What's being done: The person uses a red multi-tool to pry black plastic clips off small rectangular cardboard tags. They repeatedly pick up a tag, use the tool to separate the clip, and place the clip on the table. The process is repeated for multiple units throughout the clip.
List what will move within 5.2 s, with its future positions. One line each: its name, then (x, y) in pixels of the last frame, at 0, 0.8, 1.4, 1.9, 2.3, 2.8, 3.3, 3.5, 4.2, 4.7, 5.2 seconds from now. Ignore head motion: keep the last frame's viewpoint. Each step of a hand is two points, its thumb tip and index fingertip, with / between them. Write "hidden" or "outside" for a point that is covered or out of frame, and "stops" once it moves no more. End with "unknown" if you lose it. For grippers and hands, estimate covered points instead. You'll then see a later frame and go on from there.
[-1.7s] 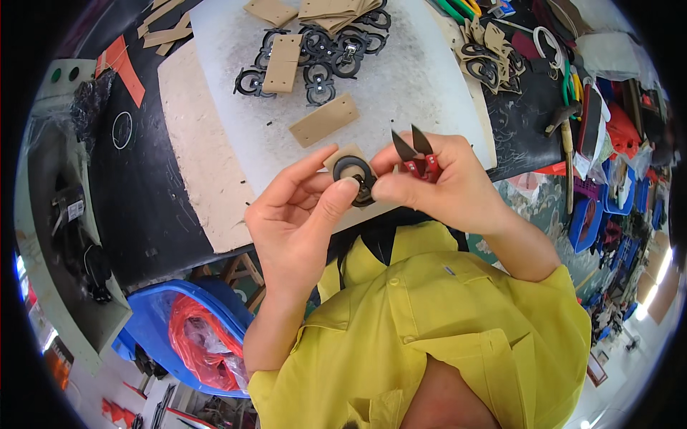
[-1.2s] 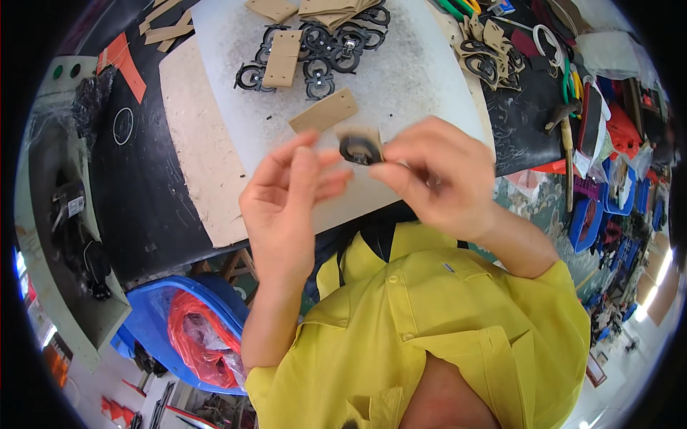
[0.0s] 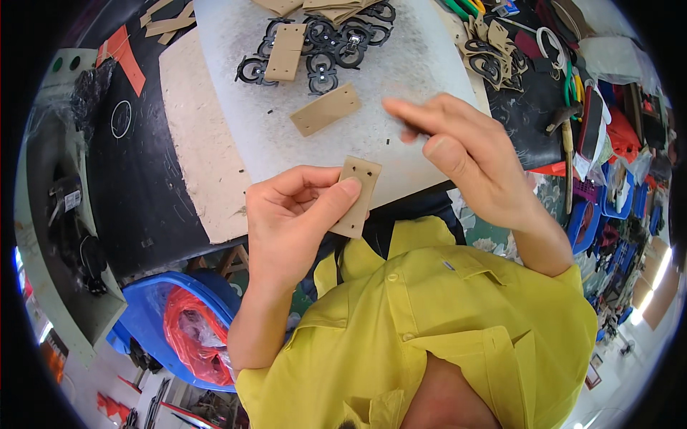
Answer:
red-handled thread snips: (413, 129) (400, 183) (371, 203) (420, 129) (396, 165) (397, 158) (371, 175) (366, 169) (522, 58) (376, 102) (395, 183)
tan tag with black clip attached: (355, 195) (364, 193) (364, 169) (342, 144) (335, 165) (338, 161) (349, 139) (357, 140) (467, 50) (464, 31) (464, 31)
black double-ring clip: (254, 71) (254, 71) (254, 71) (254, 71) (254, 71) (254, 71) (254, 71) (254, 71) (254, 71) (299, 124) (325, 146)
left hand: (348, 184)/(351, 177) (350, 197)/(348, 185) (352, 173)/(349, 163) (331, 169)/(325, 147) (310, 168)/(315, 158) (310, 174)/(306, 152) (305, 156)/(328, 133) (312, 159)/(334, 135) (260, 75)/(244, 59) (276, 126)/(251, 109) (306, 146)/(285, 121)
right hand: (414, 162)/(402, 118) (414, 183)/(409, 177) (398, 206)/(387, 194) (378, 157)/(368, 129) (407, 180)/(394, 146) (401, 178)/(398, 151) (388, 184)/(386, 160) (381, 177)/(377, 157) (482, 52)/(480, 48) (352, 113)/(346, 99) (374, 165)/(364, 137)

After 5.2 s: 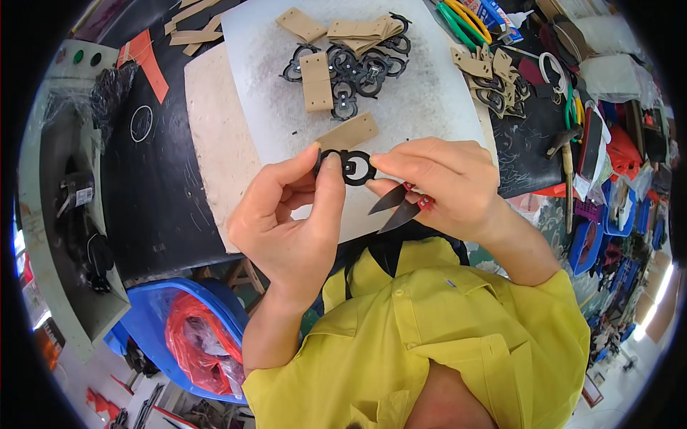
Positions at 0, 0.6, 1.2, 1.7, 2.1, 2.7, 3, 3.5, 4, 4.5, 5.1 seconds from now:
red-handled thread snips: (408, 204) (429, 188) (393, 242) (447, 220) (460, 184) (461, 217) (455, 217) (442, 225) (450, 173) (417, 246) (445, 202)
tan rectangular tag with holes: (348, 133) (348, 133) (348, 133) (376, 157) (401, 171) (403, 192) (403, 194) (408, 195) (397, 191) (395, 182) (384, 199)
black double-ring clip: (345, 167) (353, 184) (371, 187) (386, 205) (399, 194) (407, 213) (407, 213) (406, 207) (396, 203) (390, 194) (383, 183)
left hand: (330, 167)/(312, 143) (346, 172)/(334, 163) (366, 190)/(356, 172) (341, 169)/(341, 157) (363, 204)/(363, 182) (375, 194)/(384, 184) (379, 204)/(386, 191) (388, 214)/(392, 198) (391, 213)/(377, 165) (367, 193)/(364, 167) (355, 202)/(361, 181)
right hand: (389, 187)/(383, 162) (384, 197)/(388, 173) (401, 212)/(388, 194) (411, 206)/(406, 192) (410, 197)/(407, 178) (412, 218)/(422, 198) (418, 210)/(427, 196) (423, 209)/(429, 192) (411, 198)/(413, 195) (416, 207)/(402, 195) (412, 191)/(407, 178)

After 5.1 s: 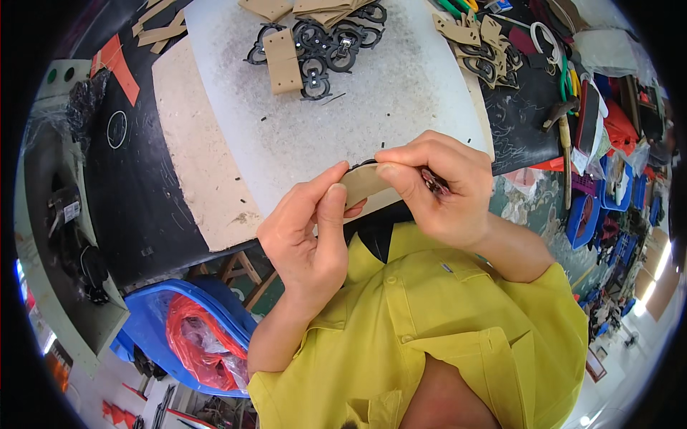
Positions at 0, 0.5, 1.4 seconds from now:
red-handled thread snips: (434, 182) (447, 156) (416, 157)
tan rectangular tag with holes: (363, 183) (372, 184) (351, 201)
left hand: (333, 188)/(339, 164) (365, 185)/(355, 160) (351, 187)/(348, 180)
right hand: (396, 172)/(388, 158) (390, 162)/(394, 161) (402, 179)/(386, 131)

